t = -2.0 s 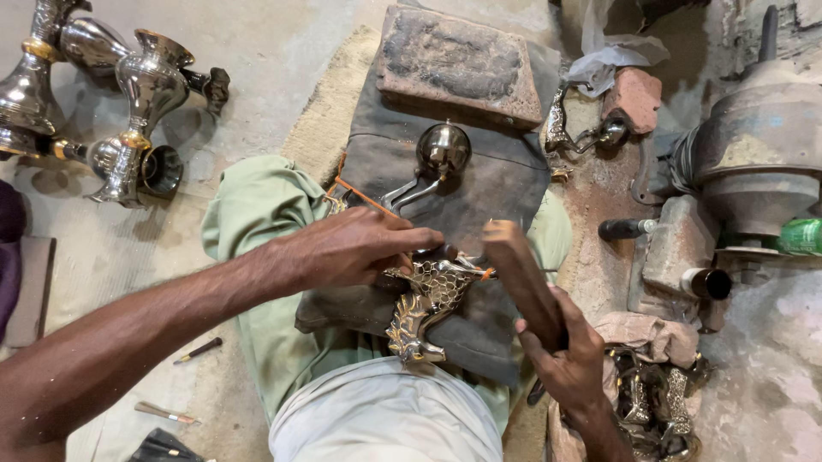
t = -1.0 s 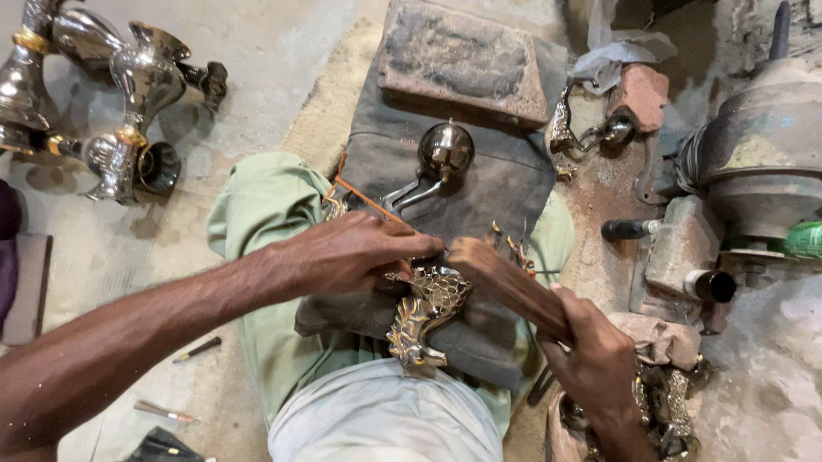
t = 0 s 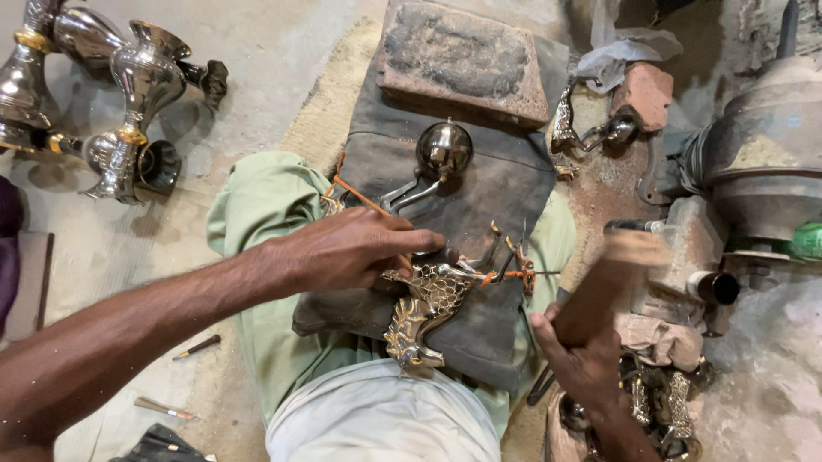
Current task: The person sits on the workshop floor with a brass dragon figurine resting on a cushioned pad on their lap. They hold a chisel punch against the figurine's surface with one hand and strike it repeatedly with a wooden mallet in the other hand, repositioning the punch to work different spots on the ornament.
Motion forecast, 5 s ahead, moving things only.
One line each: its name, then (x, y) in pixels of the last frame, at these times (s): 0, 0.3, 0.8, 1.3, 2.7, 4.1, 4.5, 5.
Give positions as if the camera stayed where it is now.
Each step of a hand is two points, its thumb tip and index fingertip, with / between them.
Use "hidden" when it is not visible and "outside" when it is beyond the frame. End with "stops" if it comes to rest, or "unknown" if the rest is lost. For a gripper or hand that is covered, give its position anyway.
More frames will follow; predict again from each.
wooden mallet stick: (598, 298) (517, 289) (529, 292) (522, 320) (505, 338) (540, 335) (553, 319) (497, 321)
dark metal chisel punch: (434, 257) (431, 255) (418, 237) (441, 251) (440, 252) (445, 244) stops
left hand: (404, 278)/(443, 243) (402, 275)/(444, 242) (400, 243)/(442, 230) (405, 260)/(449, 243) (403, 259)/(440, 245) (405, 252)/(449, 235) (405, 254)/(447, 234) (416, 256)/(449, 234)
right hand: (540, 317)/(555, 305) (534, 331)/(553, 296) (529, 332)/(553, 293) (495, 381)/(500, 349) (491, 392)/(502, 356) (509, 390)/(512, 358) (515, 377)/(518, 346) (492, 386)/(500, 360)

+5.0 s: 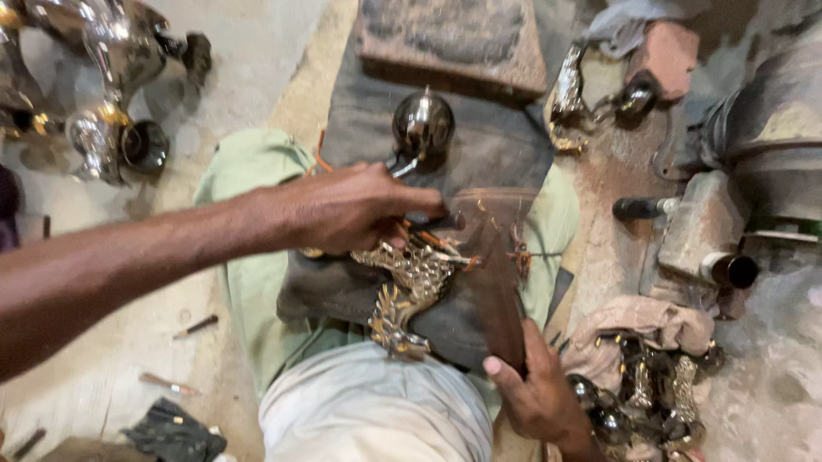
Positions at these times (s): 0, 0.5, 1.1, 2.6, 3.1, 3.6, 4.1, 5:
wooden mallet stick: (498, 302) (507, 297) (586, 302) (548, 290) (507, 296) (537, 309) (624, 251) (645, 249)
dark metal chisel punch: (434, 223) (436, 223) (438, 219) (436, 214) (437, 213) (438, 214) (441, 209) (455, 212)
left hand: (409, 238)/(442, 215) (398, 233)/(437, 212) (402, 231)/(446, 207) (400, 229)/(437, 205) (408, 230)/(436, 202) (405, 230)/(443, 204) (409, 228)/(457, 196) (419, 231)/(457, 200)
right hand: (491, 366)/(501, 340) (498, 364)/(506, 345) (526, 363)/(525, 332) (532, 352)/(534, 321) (502, 361)/(504, 338) (517, 361)/(515, 344) (565, 314)/(607, 298) (582, 302)/(621, 277)

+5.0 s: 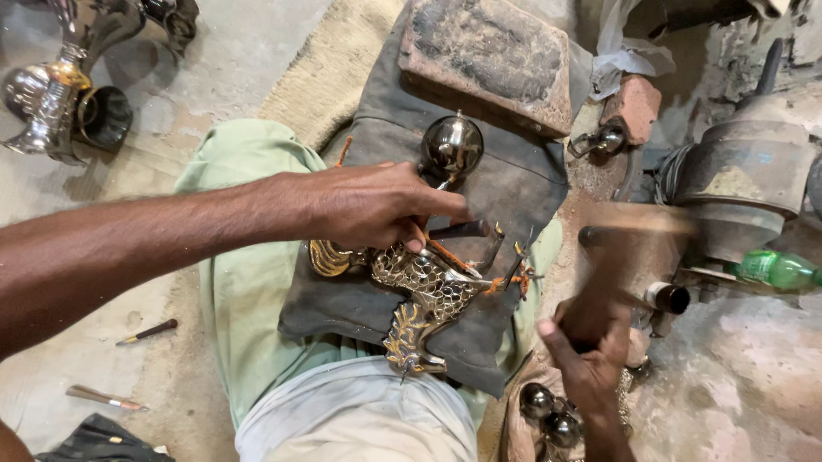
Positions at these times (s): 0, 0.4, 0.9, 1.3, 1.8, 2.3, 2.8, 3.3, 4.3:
wooden mallet stick: (609, 276) (548, 274) (563, 275) (568, 283) (590, 279) (566, 287) (562, 270) (606, 248) (580, 222)
dark metal chisel punch: (457, 231) (457, 231) (459, 231) (457, 232) (470, 231) (462, 227) (438, 239) (432, 232) (433, 233)
left hand: (419, 245)/(460, 219) (430, 252)/(462, 222) (425, 248)/(461, 222) (427, 245)/(449, 224) (431, 242)/(463, 217) (427, 230)/(473, 221) (407, 246)/(448, 219) (394, 242)/(439, 212) (393, 242)/(436, 216)
right hand: (552, 320)/(585, 298) (546, 325)/(577, 299) (548, 324)/(587, 297) (550, 326)/(590, 296) (551, 319)/(596, 288) (542, 328)/(580, 303) (556, 313)/(597, 277) (592, 281)/(636, 248) (617, 267)/(627, 233)

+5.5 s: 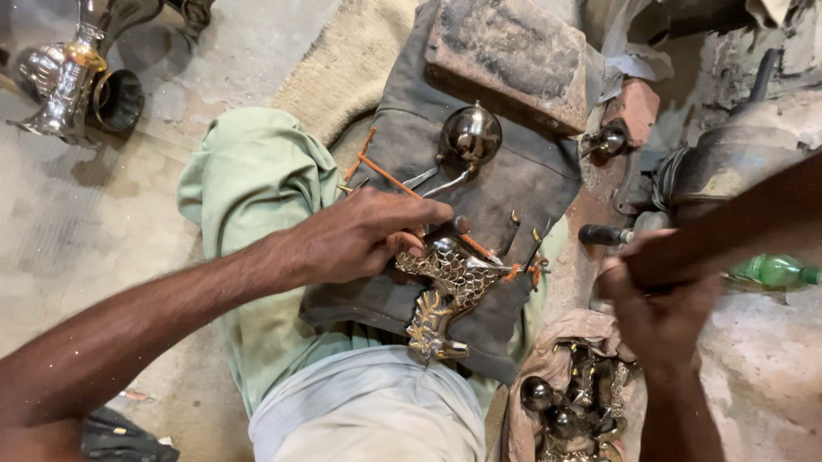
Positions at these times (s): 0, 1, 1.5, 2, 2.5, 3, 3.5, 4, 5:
wooden mallet stick: (726, 226) (574, 251) (559, 249) (557, 251) (653, 233) (666, 250) (669, 252) (662, 251) (594, 256)
dark metal chisel punch: (446, 231) (449, 232) (452, 229) (455, 225) (467, 224) stops
left hand: (407, 233)/(451, 211) (426, 243)/(455, 218) (428, 247)/(463, 217) (434, 250)/(471, 215) (435, 247)/(471, 212) (436, 250)/(476, 216) stops
right hand: (619, 257)/(650, 237) (612, 283)/(623, 259) (602, 289)/(619, 257) (595, 298)/(609, 269) (574, 285)/(597, 279) (571, 297)/(601, 284) (586, 305)/(621, 271) (594, 305)/(631, 285) (573, 306)/(611, 276)

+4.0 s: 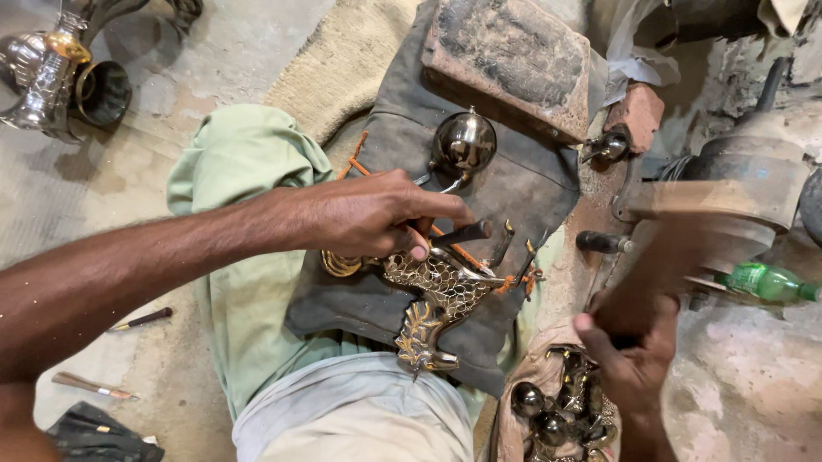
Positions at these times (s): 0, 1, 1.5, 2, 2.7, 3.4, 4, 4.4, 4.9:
wooden mallet stick: (660, 263) (590, 264) (574, 265) (576, 264) (608, 261) (672, 253) (555, 273) (594, 253) (598, 256)
right hand: (589, 316)/(627, 296) (567, 314)/(607, 285) (565, 322)/(599, 290) (568, 318)/(602, 293) (572, 316)/(605, 291) (573, 306)/(599, 283) (557, 316)/(584, 299) (570, 301)/(603, 276) (566, 303)/(603, 283)

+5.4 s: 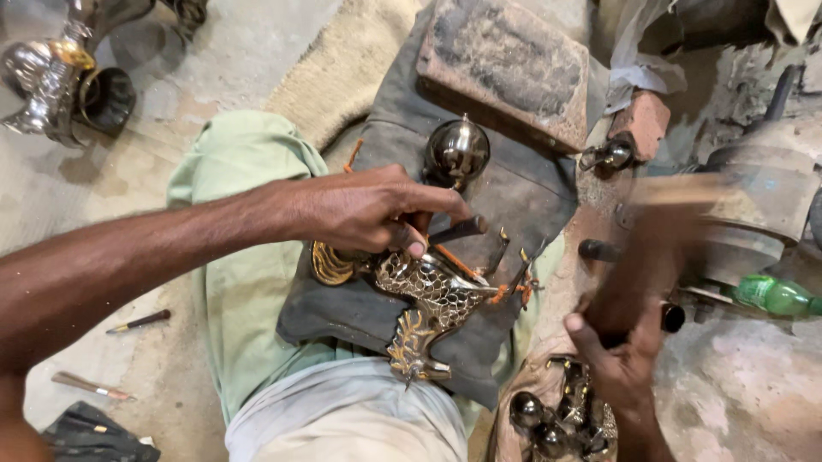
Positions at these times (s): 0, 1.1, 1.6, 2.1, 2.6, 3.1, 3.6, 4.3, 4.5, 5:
wooden mallet stick: (645, 261) (604, 254) (562, 252) (555, 257) (505, 224) (515, 231) (472, 150) (464, 194) (457, 186) (528, 220)
dark metal chisel punch: (456, 231) (455, 226) (455, 222) (386, 216) (368, 249) (379, 247) (348, 234) (341, 234) (341, 234) (344, 245)
left hand: (427, 258)/(471, 220) (427, 254)/(470, 212) (425, 252)/(468, 208) (389, 258)/(389, 198) (363, 259)/(375, 236) (370, 263)/(382, 233) (366, 257)/(345, 218) (354, 256)/(341, 219) (354, 255)/(342, 221) (344, 258)/(350, 230)
right hand: (580, 313)/(619, 284) (567, 307)/(597, 277) (571, 315)/(594, 280) (539, 312)/(570, 272) (568, 226)/(577, 194) (576, 234)/(587, 202) (535, 237)/(545, 168) (541, 222)/(537, 188) (537, 224)/(536, 178) (550, 231)/(536, 191)

